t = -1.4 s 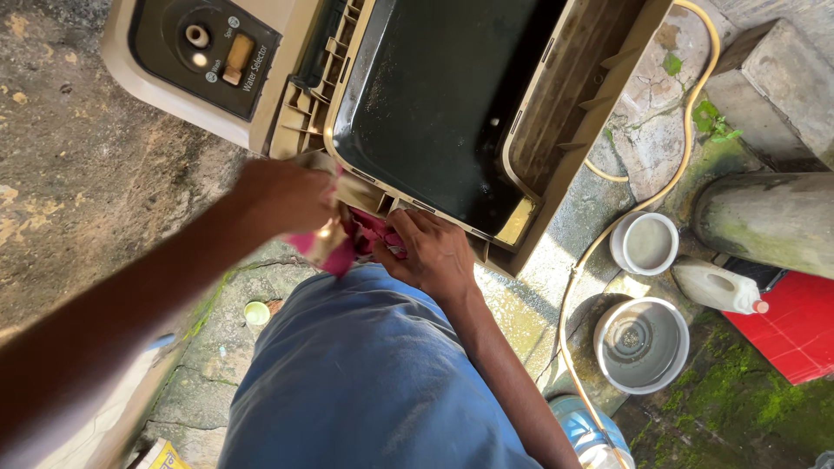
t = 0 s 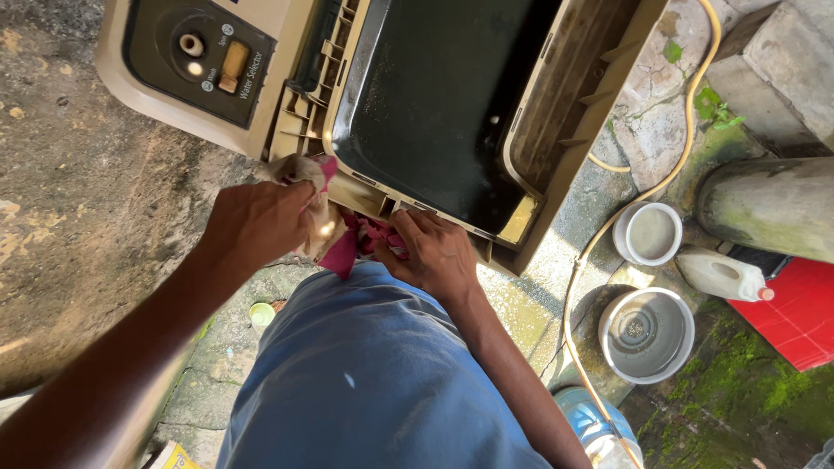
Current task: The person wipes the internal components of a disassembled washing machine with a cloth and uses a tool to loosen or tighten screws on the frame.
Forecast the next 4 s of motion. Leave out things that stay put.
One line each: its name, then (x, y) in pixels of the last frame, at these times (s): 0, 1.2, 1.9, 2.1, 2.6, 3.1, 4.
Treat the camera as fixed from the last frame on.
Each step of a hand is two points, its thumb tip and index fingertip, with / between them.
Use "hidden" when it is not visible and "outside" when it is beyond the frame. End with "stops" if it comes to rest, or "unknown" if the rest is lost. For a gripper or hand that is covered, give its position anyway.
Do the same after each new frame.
pink and beige cloth: (334, 228) (331, 232) (344, 211) (348, 215) (345, 214) (366, 218) (351, 224)
left hand: (301, 212)/(293, 210) (304, 205)/(310, 201) (308, 175)/(324, 168) (313, 169)/(346, 172) (298, 160)/(346, 176) (358, 162)/(377, 174) (357, 218)/(343, 206)
right hand: (378, 243)/(393, 223) (379, 237)/(398, 225) (381, 250)/(400, 233) (384, 250)/(405, 232) stops

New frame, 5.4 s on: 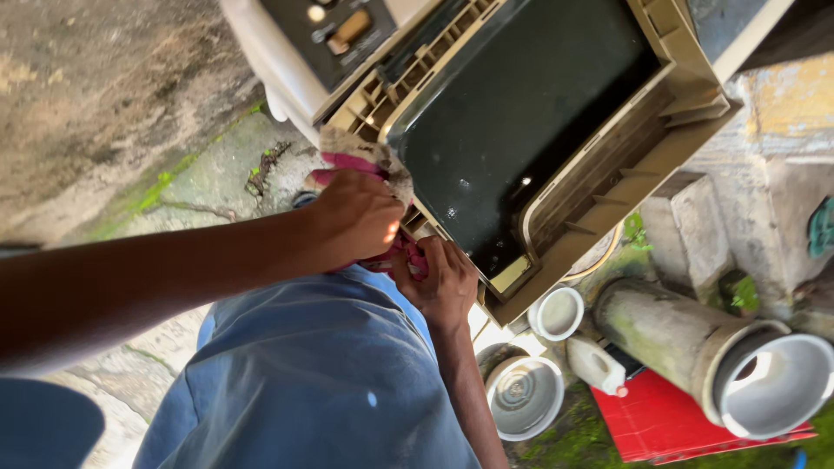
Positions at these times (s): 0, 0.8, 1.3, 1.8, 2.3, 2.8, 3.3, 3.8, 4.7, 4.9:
pink and beige cloth: (365, 176) (364, 246) (345, 245) (319, 285) (391, 304) (385, 295) (389, 287) (392, 277) (384, 274) (395, 277)
left hand: (387, 228)/(388, 223) (398, 224)/(387, 233) (335, 225)/(362, 222) (289, 266)/(342, 226) (366, 287)/(368, 272) (368, 256)/(357, 240) (380, 252)/(368, 244) (368, 242)/(355, 240) (354, 240)/(353, 230) (371, 252)/(361, 247)
right hand: (396, 250)/(418, 250) (404, 262)/(423, 259) (409, 258)/(421, 259) (410, 308)/(424, 308) (433, 323)/(444, 319) (416, 306)/(424, 285) (423, 302)/(432, 279) (424, 301)/(437, 274) (422, 292)/(437, 271) (423, 291)/(440, 268)

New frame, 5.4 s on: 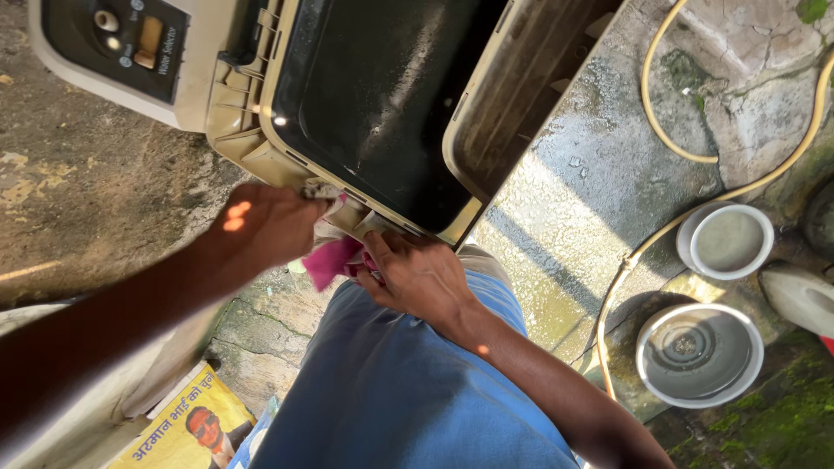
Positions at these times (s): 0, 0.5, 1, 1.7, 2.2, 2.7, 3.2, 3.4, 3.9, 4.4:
pink and beige cloth: (334, 254) (338, 248) (329, 250) (313, 249) (296, 276) (298, 272) (382, 235) (404, 219) (416, 187) (422, 172)
left hand: (302, 228)/(304, 221) (340, 247)/(346, 245) (298, 224)/(300, 223) (285, 210)/(299, 208) (249, 261)/(281, 233) (270, 292)/(268, 281) (361, 172)/(369, 164) (383, 185)/(395, 133) (387, 184)/(399, 137) (398, 93)/(429, 95)
right hand: (363, 270)/(373, 240) (357, 261)/(374, 239) (362, 266)/(372, 235) (358, 272)/(362, 242) (356, 288)/(357, 262) (431, 210)/(428, 205) outside outside outside outside

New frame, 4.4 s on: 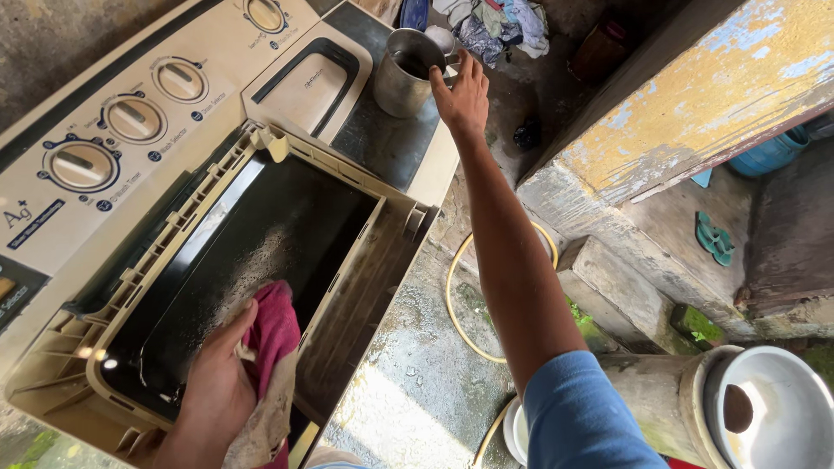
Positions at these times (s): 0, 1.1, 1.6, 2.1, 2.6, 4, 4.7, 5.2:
pink and beige cloth: (270, 371) (286, 385) outside (361, 430) (338, 421) (384, 464) outside (371, 466)
steel mug with handle: (408, 73) (419, 156) (503, 392) outside outside outside outside outside
left hand: (243, 310)/(272, 305) (268, 329)/(295, 320) (335, 467)/(377, 456) (424, 444)/(437, 434) (391, 421)/(402, 434) (373, 460)/(388, 451) (405, 440)/(412, 456) (405, 425)/(411, 438)
right hand: (434, 70)/(461, 50) (467, 169)/(464, 180) (541, 426)/(545, 434) outside outside outside outside outside

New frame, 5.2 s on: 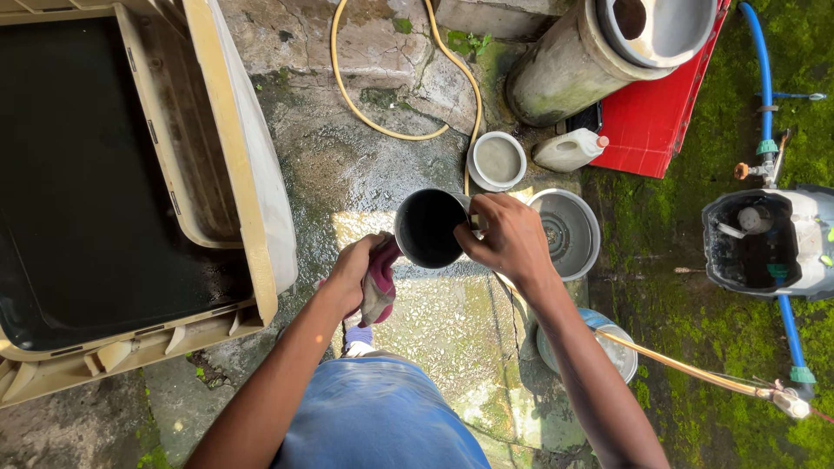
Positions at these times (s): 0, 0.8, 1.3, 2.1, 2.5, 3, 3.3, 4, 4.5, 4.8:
pink and beige cloth: (378, 283) (370, 261) (365, 264) (370, 259) (370, 264) (355, 266) (347, 263) (354, 269) (362, 278) (318, 326)
steel mug with handle: (434, 228) (413, 202) (395, 192) (400, 196) (401, 191) (422, 192) (427, 196) (429, 201) (424, 178) (338, 71)
left hand: (380, 237)/(393, 243) (374, 211)/(380, 220) (361, 214)/(371, 216) (369, 212)/(379, 223) (367, 224)/(376, 218) (357, 221)/(357, 222) (346, 213)/(352, 225) (333, 222)/(338, 232) (349, 242)/(358, 252) (361, 298)/(357, 305)
right hand: (461, 229)/(479, 224) (437, 200)/(451, 192) (420, 187)/(433, 179) (420, 189)/(433, 180) (426, 181)/(433, 176) (446, 190)/(462, 182) (452, 194)/(464, 189) (453, 199)/(466, 197) (454, 169)/(464, 168) (380, 60)/(392, 69)

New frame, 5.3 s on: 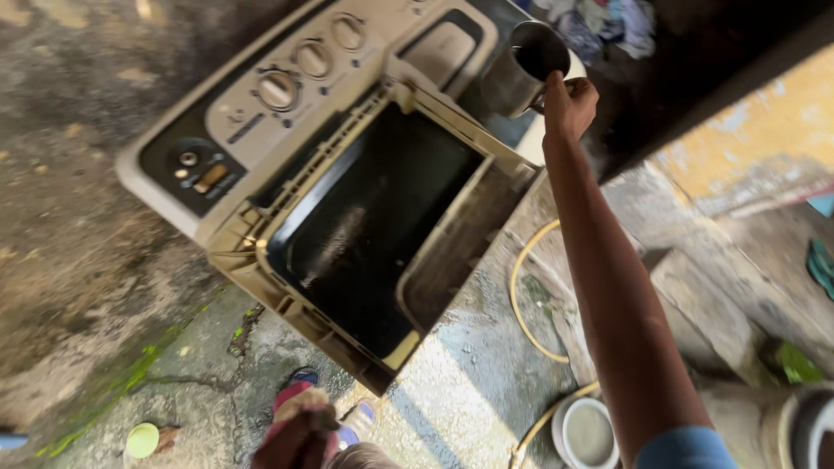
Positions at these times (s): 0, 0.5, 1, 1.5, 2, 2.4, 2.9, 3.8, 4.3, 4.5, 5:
pink and beige cloth: (293, 423) (207, 405) (208, 372) (257, 378) (281, 397) (268, 406) (263, 338) (275, 347) (274, 349) (273, 355) (273, 356)
steel mug with handle: (526, 68) (495, 62) (499, 63) hidden hidden hidden hidden hidden hidden hidden hidden
left hand: (326, 399)/(336, 399) (159, 390)/(178, 382) (158, 350)/(186, 342) (219, 323)/(244, 322) (226, 332)/(229, 295) (264, 302)/(253, 286) (280, 287)/(283, 269) (301, 311)/(310, 309) (307, 315)/(314, 320) (305, 327)/(317, 330) (298, 319)/(311, 323)
right hand: (557, 74)/(562, 93) (526, 30)/(541, 51) (519, 72)/(574, 42) outside/(257, 380) (331, 441)/(324, 406) (283, 458)/(293, 436) (268, 391)/(295, 360) (307, 340)/(307, 346) (304, 336)/(312, 339) stops

